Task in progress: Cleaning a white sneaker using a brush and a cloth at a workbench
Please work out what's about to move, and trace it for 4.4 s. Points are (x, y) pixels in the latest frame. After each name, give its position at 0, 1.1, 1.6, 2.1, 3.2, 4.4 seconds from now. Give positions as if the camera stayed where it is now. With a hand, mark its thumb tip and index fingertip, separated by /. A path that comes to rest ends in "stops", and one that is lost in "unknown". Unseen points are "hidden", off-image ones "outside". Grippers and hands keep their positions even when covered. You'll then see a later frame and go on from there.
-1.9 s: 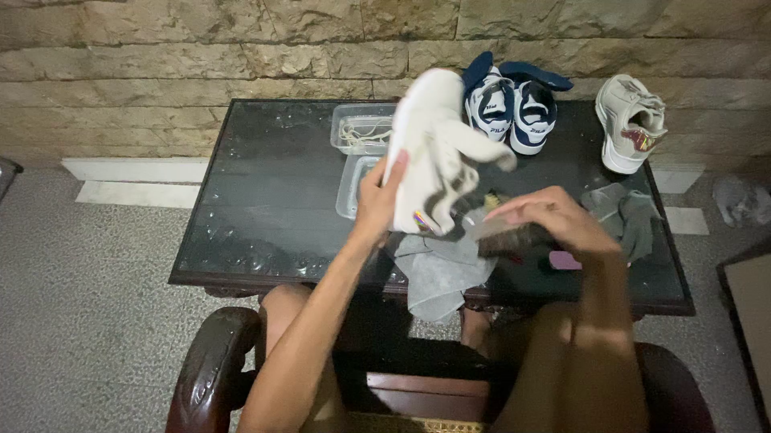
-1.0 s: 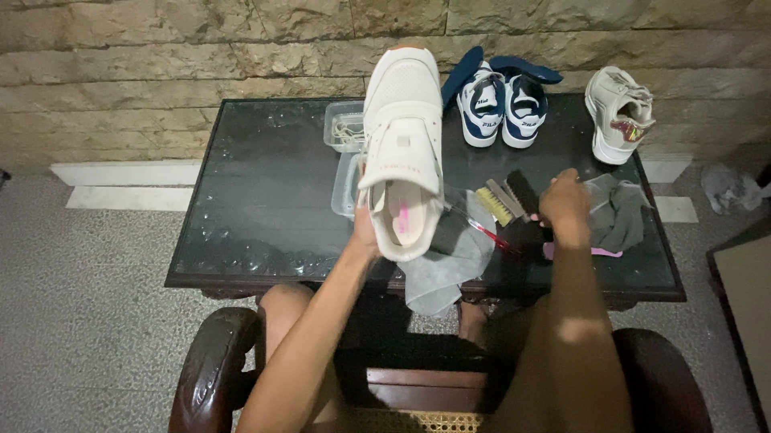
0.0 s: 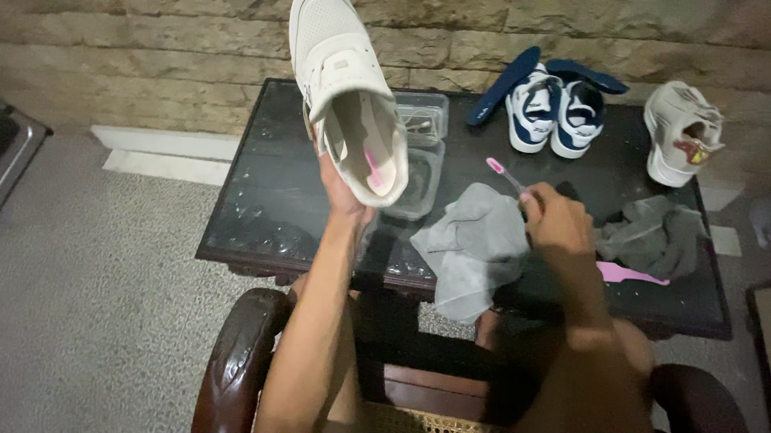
white unlaced sneaker: (348, 99) (368, 97) (385, 101) (388, 104) (448, 125) (449, 133)
red and clear toothbrush: (520, 189) (456, 203) (471, 215) (482, 216) (501, 189) (501, 189)
left hand: (321, 129)/(353, 114) (327, 121)/(363, 104) (342, 121)/(375, 105) (346, 126)/(376, 114) (424, 120)/(430, 126) (416, 138)/(434, 134)
right hand: (528, 192)/(531, 188) (468, 210)/(457, 202) (479, 217)/(470, 213) (502, 221)/(496, 214) (510, 206)/(496, 193) (499, 215)/(492, 190)

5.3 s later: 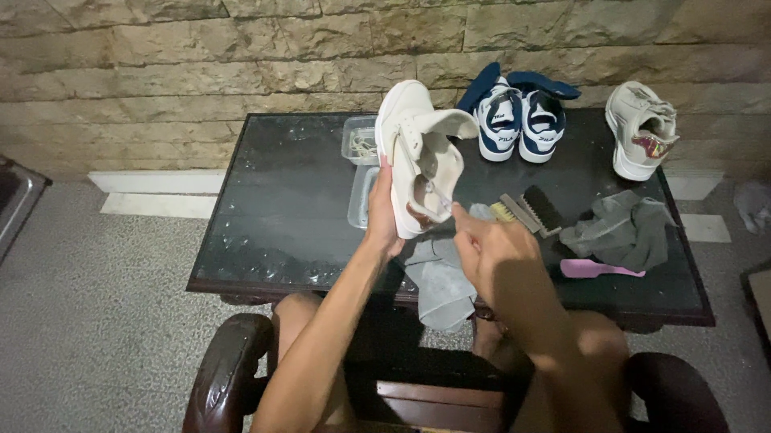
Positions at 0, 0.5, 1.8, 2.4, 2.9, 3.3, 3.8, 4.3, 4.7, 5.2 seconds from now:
white unlaced sneaker: (417, 159) (424, 162) (429, 165) (437, 175) (424, 164) (427, 165) (445, 195) (455, 220) (456, 216) (459, 213)
red and clear toothbrush: (448, 203) (449, 202) (450, 210) (458, 203) (489, 187) (480, 195) (497, 196) (523, 185) (522, 186) (512, 194)
left hand: (389, 157)/(404, 154) (396, 155)/(415, 155) (402, 158)/(424, 164) (406, 169)/(436, 178) (390, 156)/(421, 156) (394, 166)/(418, 166) (422, 172)/(446, 200) (446, 197)/(454, 218) stops
right hand: (463, 230)/(451, 212) (462, 229)/(454, 207) (460, 230)/(452, 216) (458, 224)/(465, 224) (505, 192)/(491, 180) (480, 200)/(482, 194) (504, 177)/(501, 181) (541, 161)/(533, 173) (545, 161)/(533, 172) (526, 169)/(522, 182)

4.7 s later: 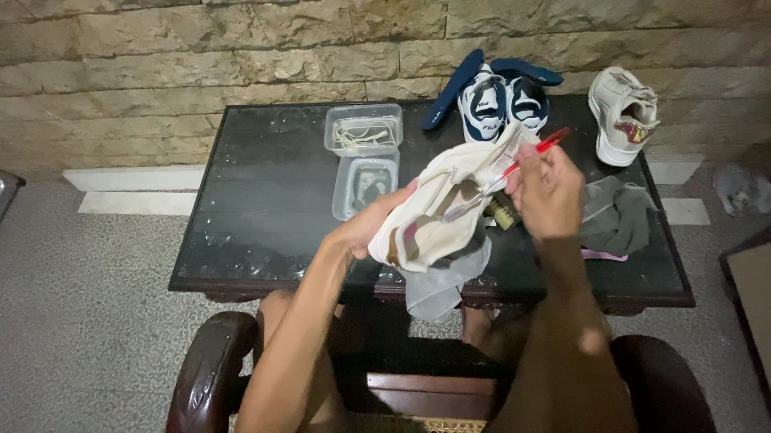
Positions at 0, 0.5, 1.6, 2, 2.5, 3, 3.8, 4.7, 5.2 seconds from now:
white unlaced sneaker: (442, 204) (445, 202) (435, 195) (437, 195) (388, 146) (340, 130) (331, 124) (349, 130) (357, 132)
red and clear toothbrush: (507, 173) (497, 181) (515, 167) (478, 185) (502, 156) (419, 190) (421, 196) (429, 197) (454, 141)
left hand: (429, 181)/(437, 206) (433, 183)/(441, 207) (422, 178)/(428, 200) (423, 177)/(426, 202) (356, 143)/(378, 143) (304, 138)/(334, 128) (302, 144)/(331, 132) (313, 141)/(341, 128) (314, 137)/(345, 122)
right hand: (530, 147)/(518, 158) (511, 156)/(507, 169) (534, 145)/(527, 157) (493, 160)/(489, 172) (539, 160)/(525, 170) (419, 185)/(422, 189) (426, 191)/(428, 194) (436, 190)/(437, 194) (477, 173)/(473, 159)

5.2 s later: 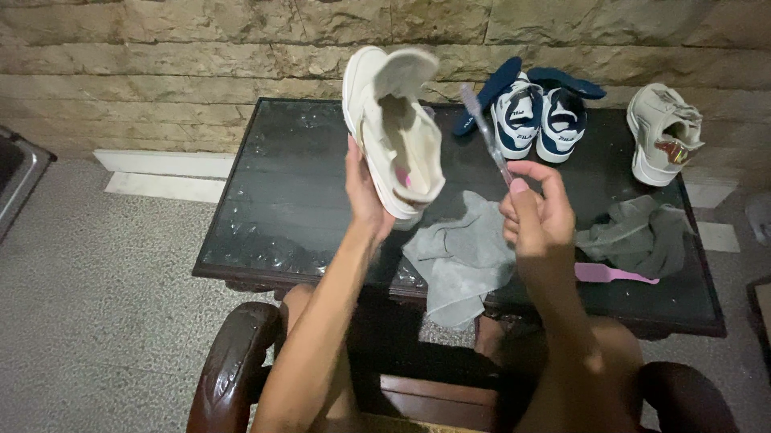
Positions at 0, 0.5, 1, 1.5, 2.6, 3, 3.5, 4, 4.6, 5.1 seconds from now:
white unlaced sneaker: (392, 132) (438, 150) (444, 153) (460, 165) (445, 162) (440, 164) (443, 157) (456, 166) (461, 165) (458, 171)
red and clear toothbrush: (494, 149) (477, 193) (480, 208) (486, 194) (482, 205) (481, 216) (483, 212) (492, 201) (492, 194) (493, 201)
left hand: (350, 135)/(380, 122) (407, 139)/(443, 143) (408, 146)/(434, 142) (430, 152)/(450, 152) (413, 151)/(435, 150) (410, 154)/(435, 148) (410, 151)/(432, 148) (421, 155)/(454, 154) (430, 152)/(459, 154) (429, 152)/(458, 153)
right hand: (516, 183)/(512, 168) (477, 209)/(483, 201) (484, 227)/(486, 221) (489, 208)/(487, 209) (480, 203)/(480, 207) (483, 218)/(486, 222) (483, 211)/(485, 214) (491, 208)/(492, 211) stops

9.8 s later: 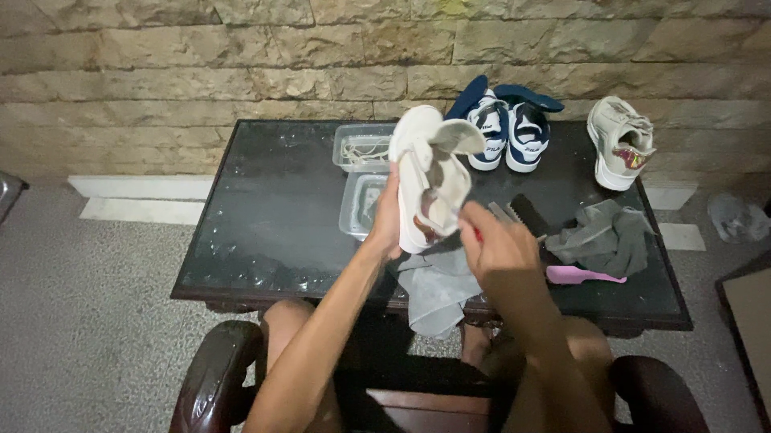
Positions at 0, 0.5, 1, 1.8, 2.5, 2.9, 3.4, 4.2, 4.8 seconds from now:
white unlaced sneaker: (428, 178) (431, 179) (426, 184) (418, 177) (408, 176) (408, 178) (416, 186) (429, 180) (427, 180)
red and clear toothbrush: (459, 216) (459, 206) (449, 232) (447, 209) (444, 205) (441, 232) (452, 216) (460, 217) (459, 212)
left hand: (408, 164)/(428, 167) (401, 163)/(438, 166) (398, 174)/(436, 180) (394, 171)/(420, 163) (385, 170)/(403, 161) (378, 166)/(392, 156) (393, 180)/(415, 171) (399, 164)/(427, 165) (398, 168)/(419, 165)
right hand: (462, 222)/(462, 217) (460, 216)/(459, 211) (450, 241)/(450, 245) (452, 227)/(448, 217) (452, 226)/(448, 217) (447, 248)/(443, 238) (457, 228)/(454, 216) (458, 224)/(454, 214) (464, 217)/(455, 208)

